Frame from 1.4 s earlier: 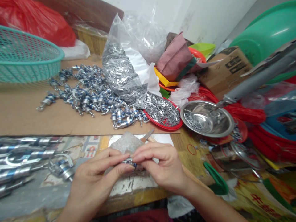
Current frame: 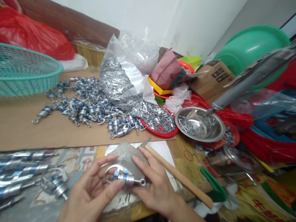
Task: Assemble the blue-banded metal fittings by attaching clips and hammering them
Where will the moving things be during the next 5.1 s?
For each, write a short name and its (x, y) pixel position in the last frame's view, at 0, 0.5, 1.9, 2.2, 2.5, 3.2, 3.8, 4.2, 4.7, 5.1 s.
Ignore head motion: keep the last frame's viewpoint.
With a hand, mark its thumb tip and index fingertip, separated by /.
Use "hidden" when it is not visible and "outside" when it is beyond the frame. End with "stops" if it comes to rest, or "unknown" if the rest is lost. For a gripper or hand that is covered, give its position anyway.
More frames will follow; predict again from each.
wooden-handled hammer: (175, 171) (175, 171) (175, 171) (175, 171) (175, 171) (170, 166) (160, 166) (169, 157) (181, 165) (181, 165)
blue-banded metal fitting: (125, 178) (125, 181) (124, 181) (121, 178) (120, 177) (125, 182) (124, 184) hidden hidden hidden
grey metal block: (127, 158) (127, 164) (127, 164) (127, 164) (127, 164) (127, 164) (127, 164) (127, 164) (126, 163) (131, 160)
left hand: (125, 176)/(116, 158) (125, 179)/(116, 163) (126, 182)/(114, 168) (125, 183)/(114, 168) (125, 183)/(113, 168) (125, 182)/(113, 167) (120, 183)/(106, 167) unknown
right hand: (128, 189)/(134, 157) (154, 148)/(150, 138) (137, 175)/(128, 170) (131, 181)/(128, 185) (137, 190)/(124, 184) (176, 182)/(167, 162) (161, 170)/(150, 154) (155, 160)/(154, 143) (127, 178)/(120, 159) (155, 127)/(152, 122)

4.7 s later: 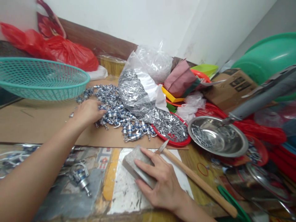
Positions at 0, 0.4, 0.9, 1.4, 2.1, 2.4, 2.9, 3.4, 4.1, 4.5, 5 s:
blue-banded metal fitting: hidden hidden (136, 165) (138, 174) (142, 182) (142, 184) (141, 183) (143, 181) (143, 183) (143, 183) (141, 185)
left hand: (109, 107)/(101, 106) (112, 107)/(102, 101) (138, 165)/(135, 159) (142, 176)/(141, 160) (141, 182)/(144, 179) (135, 174)/(137, 176) (139, 174)/(141, 179) (144, 181)/(134, 156) (142, 178)/(127, 158) (140, 179)/(128, 161) (139, 179)/(127, 161)
right hand: (140, 182)/(134, 162) (168, 134)/(164, 129) (169, 130)/(169, 127) (151, 174)/(142, 176) (150, 187)/(144, 185) (151, 205)/(142, 196) (156, 193)/(144, 188) (166, 147)/(161, 148) (165, 141)/(163, 144) (149, 172)/(141, 176) (141, 177)/(137, 179)

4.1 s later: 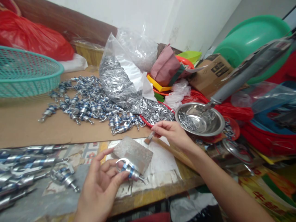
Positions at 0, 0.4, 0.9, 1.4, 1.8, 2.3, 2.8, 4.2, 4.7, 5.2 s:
wooden-handled hammer: (178, 155) (178, 155) (178, 155) (176, 155) (167, 161) (169, 165) (175, 159) stops
blue-banded metal fitting: (130, 171) (130, 171) (129, 173) (130, 172) (130, 172) (129, 172) (131, 163) (129, 162) (132, 165) (129, 170)
left hand: (128, 166)/(113, 150) (127, 168)/(114, 152) (126, 167)/(113, 153) (126, 168)/(114, 153) (125, 168)/(113, 153) (125, 169)/(117, 155) (127, 164)/(128, 164) (130, 165)/(129, 153) (128, 165)/(130, 166) (128, 166)/(131, 164)
right hand: (152, 129)/(150, 132) (135, 159)/(127, 164) (128, 165)/(125, 168) (165, 150)/(163, 144) (170, 170)/(161, 152) (169, 167)/(161, 151) (157, 122)/(157, 119) (133, 156)/(130, 161) (140, 177)/(131, 173) (138, 176)/(128, 174)

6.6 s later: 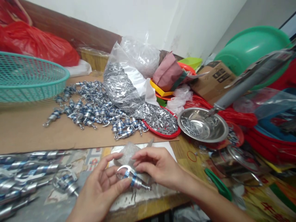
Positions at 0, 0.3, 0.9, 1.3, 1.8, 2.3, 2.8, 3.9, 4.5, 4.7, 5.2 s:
wooden-handled hammer: (151, 143) (151, 143) (151, 143) (176, 167) (173, 177) (176, 162) (175, 165) stops
left hand: (132, 175)/(120, 155) (133, 175)/(121, 155) (132, 174)/(121, 156) (133, 175)/(121, 155) (133, 176)/(121, 154) (131, 175)/(130, 168) unknown
right hand: (136, 170)/(130, 165) (151, 167)/(139, 173) (132, 168)/(126, 171) (170, 164)/(168, 158) (183, 193)/(170, 171) (164, 161)/(158, 149) (157, 123)/(158, 119) (137, 173)/(144, 156) (147, 189)/(136, 189) (139, 192)/(133, 186) (158, 124)/(158, 121)

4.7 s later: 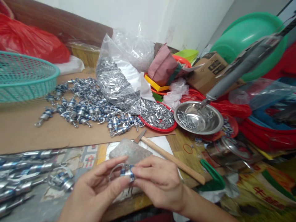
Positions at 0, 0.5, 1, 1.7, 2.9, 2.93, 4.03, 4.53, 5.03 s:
blue-banded metal fitting: (128, 173) (132, 176) (131, 172) (127, 170) (129, 172) (129, 172) (114, 171) (66, 158) (20, 146)
blue-banded metal fitting: (46, 115) (46, 115) (46, 115) (46, 115) (46, 115) (46, 115) (46, 115) (41, 115) (45, 91)
left hand: (130, 174)/(128, 161) (135, 171)/(121, 150) (132, 169)/(119, 150) (131, 171)/(126, 150) (129, 173)/(124, 150) (129, 172)/(123, 150) (108, 172)/(94, 146) (53, 118)/(44, 116) (59, 95)/(44, 81)
right hand: (133, 184)/(127, 179) (154, 119)/(154, 116) (160, 119)/(161, 116) (131, 160)/(136, 161) (155, 152)/(153, 141) (155, 152)/(153, 141) (162, 157)/(155, 144) (159, 126)/(158, 123) (157, 118)/(158, 115)

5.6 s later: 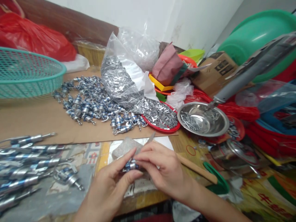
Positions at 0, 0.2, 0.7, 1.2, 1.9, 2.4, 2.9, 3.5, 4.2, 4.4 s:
blue-banded metal fitting: (131, 165) (128, 170) (127, 168) (134, 171) (132, 178) (135, 174) (132, 175) (132, 171) (128, 169) (129, 169)
left hand: (137, 168)/(136, 149) (137, 172)/(137, 150) (136, 173)/(136, 164) (129, 166)/(134, 168) (130, 169)/(134, 171) (133, 172)/(128, 155) (134, 168)/(122, 150) (134, 167)/(117, 150) stops
right hand: (140, 161)/(132, 164) (139, 167)/(131, 172) (138, 172)/(131, 176) (144, 184)/(135, 183) (134, 188)/(134, 182) (132, 185)/(137, 174) (161, 123)/(159, 122) (150, 136)/(148, 140) (136, 182)/(134, 182) (138, 185)/(135, 181)

